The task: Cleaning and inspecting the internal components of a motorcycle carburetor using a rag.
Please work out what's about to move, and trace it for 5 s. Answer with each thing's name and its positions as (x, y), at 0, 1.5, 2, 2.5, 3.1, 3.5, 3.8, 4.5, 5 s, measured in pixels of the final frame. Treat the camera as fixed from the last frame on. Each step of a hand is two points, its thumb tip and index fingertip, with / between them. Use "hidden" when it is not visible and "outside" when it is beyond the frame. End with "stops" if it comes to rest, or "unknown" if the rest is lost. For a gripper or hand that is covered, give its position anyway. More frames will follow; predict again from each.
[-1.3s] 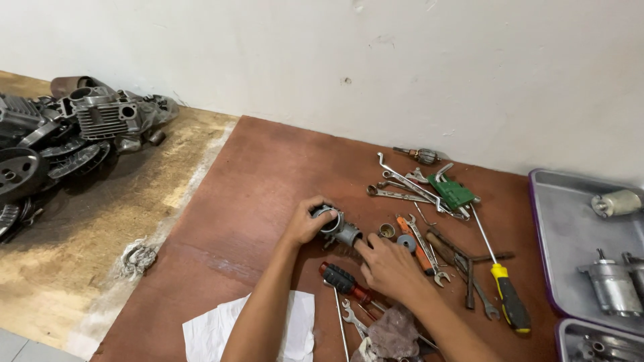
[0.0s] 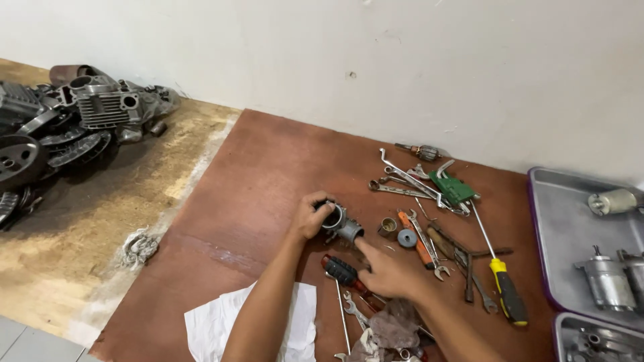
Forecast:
right hand: (370, 273)/(360, 249) (389, 266)/(366, 241) (389, 258)/(371, 234) (386, 247)/(364, 233) (392, 243)/(366, 231) (393, 235)/(364, 224) (397, 237)/(365, 225) (386, 261)/(369, 235) (384, 258)/(363, 236)

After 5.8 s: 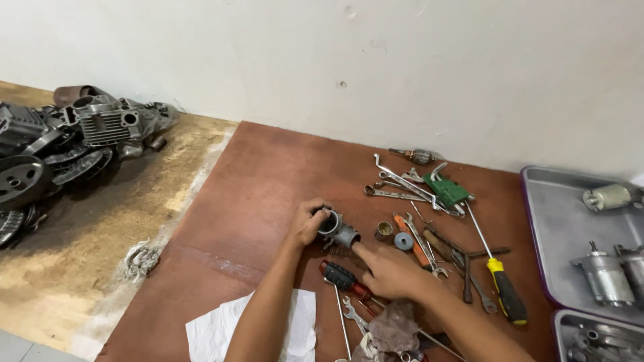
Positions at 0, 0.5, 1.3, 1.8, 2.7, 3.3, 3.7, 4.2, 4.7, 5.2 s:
right hand: (378, 279)/(361, 244) (375, 270)/(358, 241) (359, 283)/(350, 242) (369, 280)/(342, 242) (368, 282)/(340, 239) (371, 260)/(348, 241) (358, 283)/(352, 242) (368, 282)/(349, 240) (382, 285)/(361, 246) (373, 267)/(359, 246)

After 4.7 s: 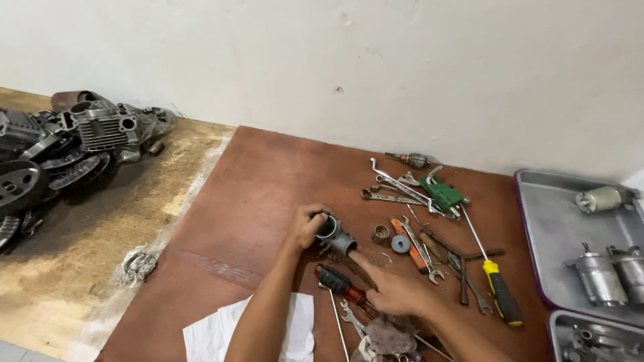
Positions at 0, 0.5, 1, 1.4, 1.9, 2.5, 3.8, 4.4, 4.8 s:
right hand: (377, 290)/(356, 251) (368, 271)/(354, 251) (382, 262)/(356, 244) (383, 248)/(351, 239) (373, 266)/(360, 249) (372, 274)/(354, 249) (377, 262)/(368, 260) (376, 263)/(363, 261) (367, 278)/(358, 250)

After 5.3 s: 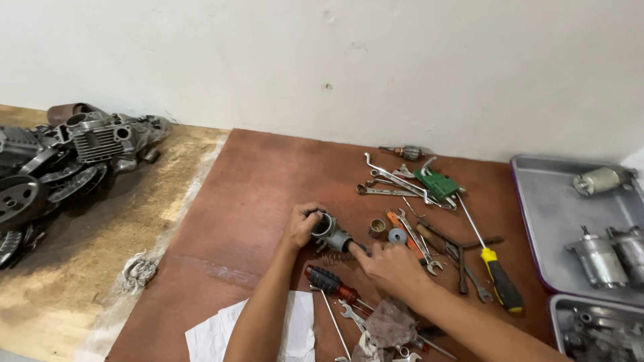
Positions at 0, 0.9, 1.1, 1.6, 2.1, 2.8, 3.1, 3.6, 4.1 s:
right hand: (370, 256)/(357, 237) (384, 262)/(346, 242) (356, 260)/(356, 264) (350, 281)/(336, 254) (377, 251)/(352, 236) (364, 266)/(352, 251) (366, 253)/(352, 243) (370, 249)/(352, 243) (367, 237)/(350, 227)

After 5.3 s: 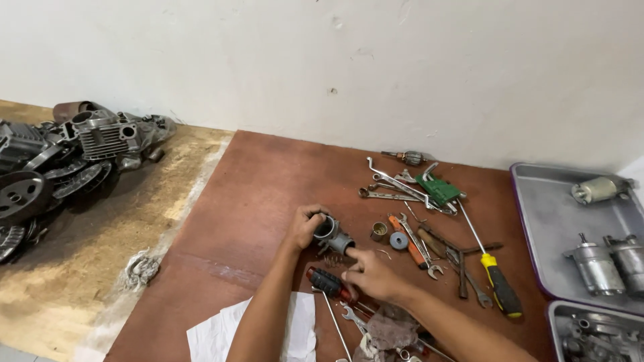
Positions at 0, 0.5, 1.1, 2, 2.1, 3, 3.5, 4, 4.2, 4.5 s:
small dark piece of sandpaper: (350, 247) (349, 250) (350, 253) (351, 251) (351, 249) (349, 248) (349, 249) (379, 253) (379, 253) (379, 267)
right hand: (345, 278)/(340, 251) (364, 261)/(364, 265) (361, 279)/(334, 248) (376, 262)/(372, 265) (369, 257)/(368, 265) (368, 286)/(348, 260) (361, 270)/(354, 262) (389, 260)/(380, 253) (390, 258)/(380, 253) (386, 279)/(381, 262)

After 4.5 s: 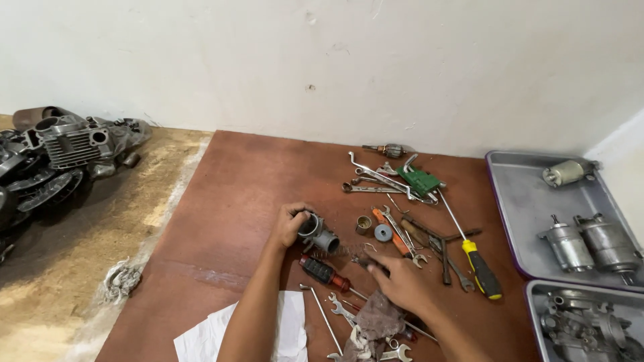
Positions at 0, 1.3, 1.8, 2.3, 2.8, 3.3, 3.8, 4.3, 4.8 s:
small dark piece of sandpaper: (365, 259) hidden hidden hidden hidden hidden (386, 273) hidden hidden
dirty brownish rag: (376, 322) (372, 290) (346, 280) (349, 286) (358, 283) (336, 278) (328, 284) (330, 277) (328, 271)
right hand: (373, 270)/(367, 254) (388, 275)/(384, 260) (354, 260)/(358, 250) (352, 270)/(349, 262) (367, 272)/(366, 257) (346, 261)/(339, 249) (335, 271)/(334, 264) (341, 277)/(337, 254) (342, 271)/(334, 245)

